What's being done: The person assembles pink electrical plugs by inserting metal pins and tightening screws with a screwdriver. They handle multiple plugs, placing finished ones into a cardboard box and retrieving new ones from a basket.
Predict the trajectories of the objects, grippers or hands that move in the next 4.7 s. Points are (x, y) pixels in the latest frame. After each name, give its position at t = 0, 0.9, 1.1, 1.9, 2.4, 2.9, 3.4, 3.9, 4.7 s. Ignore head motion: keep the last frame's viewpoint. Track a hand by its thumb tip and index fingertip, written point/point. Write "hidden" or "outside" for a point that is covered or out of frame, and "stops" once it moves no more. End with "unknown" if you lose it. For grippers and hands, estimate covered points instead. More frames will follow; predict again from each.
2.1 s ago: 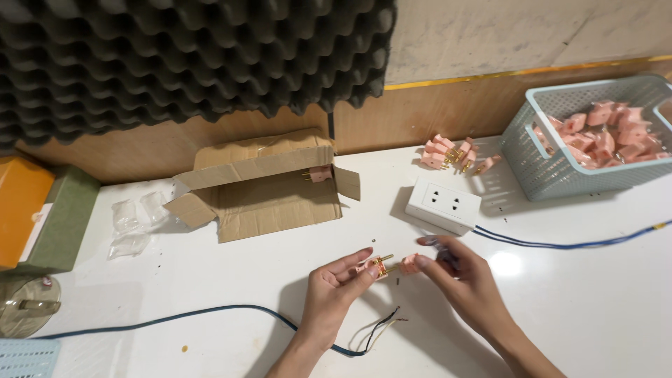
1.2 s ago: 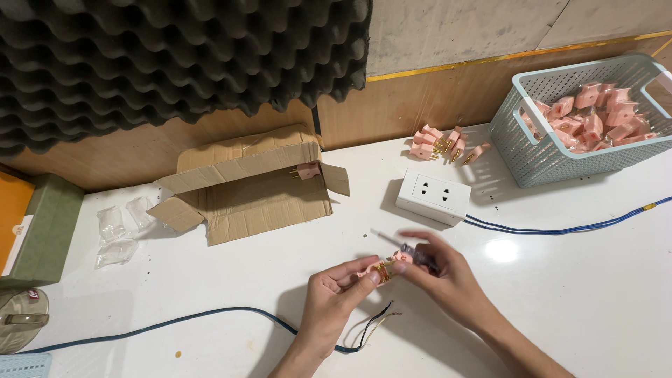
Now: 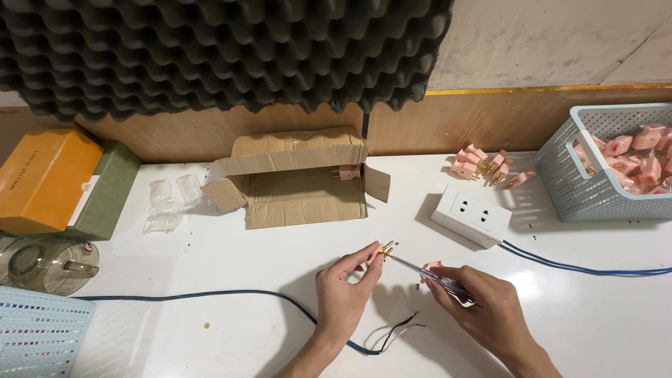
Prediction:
pink plug body with brass pins: (378, 253) (380, 255) (377, 253) (358, 236) (360, 235) (366, 237) (378, 243) (392, 248) (403, 263)
pink plug cover half: (433, 268) (433, 268) (433, 268) (433, 268) (433, 268) (438, 256) (409, 254) (403, 261) (406, 265)
clear-handled screwdriver: (433, 277) (429, 277) (424, 277) (458, 251) (450, 241) stops
left hand: (380, 259)/(379, 245) (381, 261)/(380, 248) (377, 261)/(379, 246) (351, 235)/(347, 224) (351, 238)/(355, 228) (354, 240)/(360, 229) (367, 247)/(374, 232) (389, 261)/(390, 242) (397, 281)/(402, 256)
right hand: (430, 286)/(434, 275) (431, 281)/(431, 273) (428, 283)/(429, 274) (456, 255)/(456, 249) (452, 271)/(442, 247) (444, 270)/(445, 248) (407, 265)/(406, 241) (402, 270)/(403, 245) (403, 274)/(405, 249)

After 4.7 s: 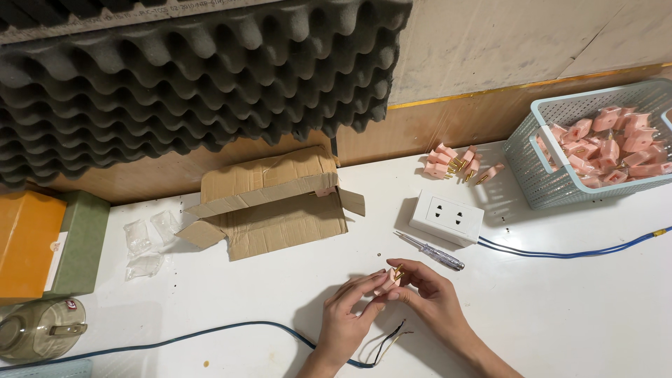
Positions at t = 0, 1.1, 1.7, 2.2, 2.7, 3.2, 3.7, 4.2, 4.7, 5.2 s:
pink plug body with brass pins: (387, 281) (386, 284) (389, 291) (389, 292) (393, 293) (389, 287) (387, 288) (340, 255) (351, 261) (363, 268)
pink plug cover half: (391, 282) (387, 281) (390, 289) (390, 290) (394, 291) (389, 285) (387, 286) (340, 255) (350, 261) (363, 268)
small metal nut: (379, 254) (379, 254) (379, 254) (379, 254) (379, 254) (379, 254) (379, 254) (380, 257) (380, 261) (368, 273)
left hand: (383, 300)/(385, 278) (384, 298)/(379, 269) (383, 303)/(384, 277) (385, 302)/(385, 277) (390, 303)/(389, 279) (387, 297)/(385, 276) (385, 298)/(385, 282) (335, 262)/(334, 248) (350, 271)/(343, 251) (370, 281)/(362, 260)
right hand: (389, 291)/(389, 264) (388, 292)/(395, 253) (399, 297)/(386, 276) (398, 299)/(387, 279) (402, 299)/(390, 281) (401, 305)/(394, 267) (396, 293)/(389, 280) (384, 260)/(380, 256) (384, 263)/(382, 266) (375, 276)/(370, 273)

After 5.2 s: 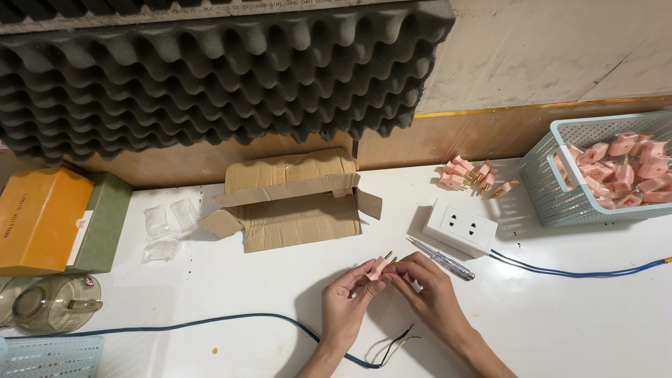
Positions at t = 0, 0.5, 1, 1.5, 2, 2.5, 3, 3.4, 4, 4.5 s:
pink plug body with brass pins: (377, 269) (383, 272) (392, 270) (375, 272) (371, 264) (389, 274) (394, 278) (396, 278) (375, 261) (361, 252)
pink plug cover half: (377, 269) (383, 272) (392, 270) (375, 272) (371, 264) (389, 274) (394, 278) (396, 278) (375, 261) (361, 252)
clear-handled screwdriver: (442, 259) (442, 259) (442, 259) (442, 259) (442, 259) (442, 259) (442, 259) (442, 259) (443, 261) (428, 276)
small metal screw: (413, 300) (413, 300) (413, 300) (413, 300) (404, 291) (394, 282) (397, 286) (398, 285) hidden hidden
left hand: (384, 281)/(376, 261) (382, 281)/(373, 256) (380, 283)/(389, 271) (368, 278)/(367, 266) (370, 273)/(373, 266) (388, 287)/(389, 282) (394, 290)/(396, 280) (394, 291)/(398, 280) (370, 269)/(380, 270) (358, 263)/(365, 254)
right hand: (390, 277)/(384, 274) (403, 262)/(394, 253) (398, 265)/(391, 274) (421, 290)/(411, 286) (414, 298)/(411, 296) (401, 285)/(400, 279) (403, 287)/(406, 282) (404, 286)/(407, 281) (439, 262)/(442, 256) (426, 285)/(427, 277)

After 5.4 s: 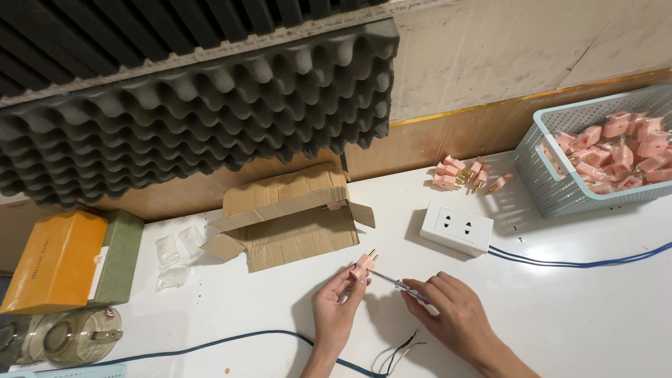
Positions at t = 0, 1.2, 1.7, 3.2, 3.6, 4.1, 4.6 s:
right hand: (405, 293)/(404, 284) (409, 291)/(410, 282) (407, 296)/(419, 295) (412, 296)/(419, 292) (413, 293)/(419, 293) (409, 294)/(412, 285) (397, 306)/(412, 280)

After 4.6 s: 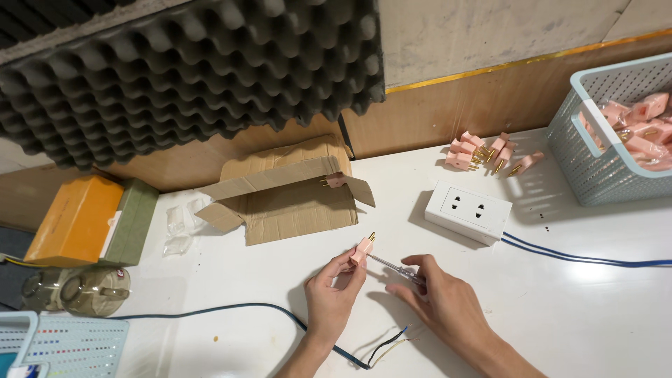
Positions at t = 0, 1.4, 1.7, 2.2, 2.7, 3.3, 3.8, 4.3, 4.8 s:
right hand: (391, 292)/(411, 266) (407, 287)/(412, 276) (406, 284)/(408, 277) (400, 290)/(412, 264) (401, 289)/(420, 273) (406, 281)/(406, 280) (402, 286)/(406, 284) (400, 284)/(401, 276) (401, 282)/(401, 275)

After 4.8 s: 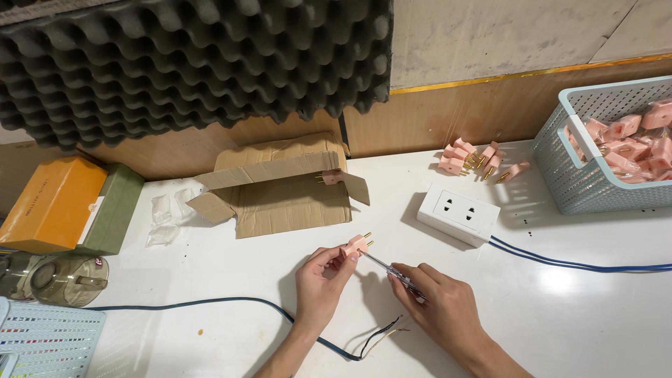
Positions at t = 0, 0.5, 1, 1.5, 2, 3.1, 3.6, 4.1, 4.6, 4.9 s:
right hand: (394, 277)/(395, 271) (398, 277)/(397, 267) (400, 279)/(403, 275) (395, 279)/(391, 294) (396, 287)/(401, 285) (393, 278)/(396, 270) (392, 282)/(407, 265) (397, 277)/(408, 265) (395, 280)/(404, 264) (398, 285)/(405, 278)

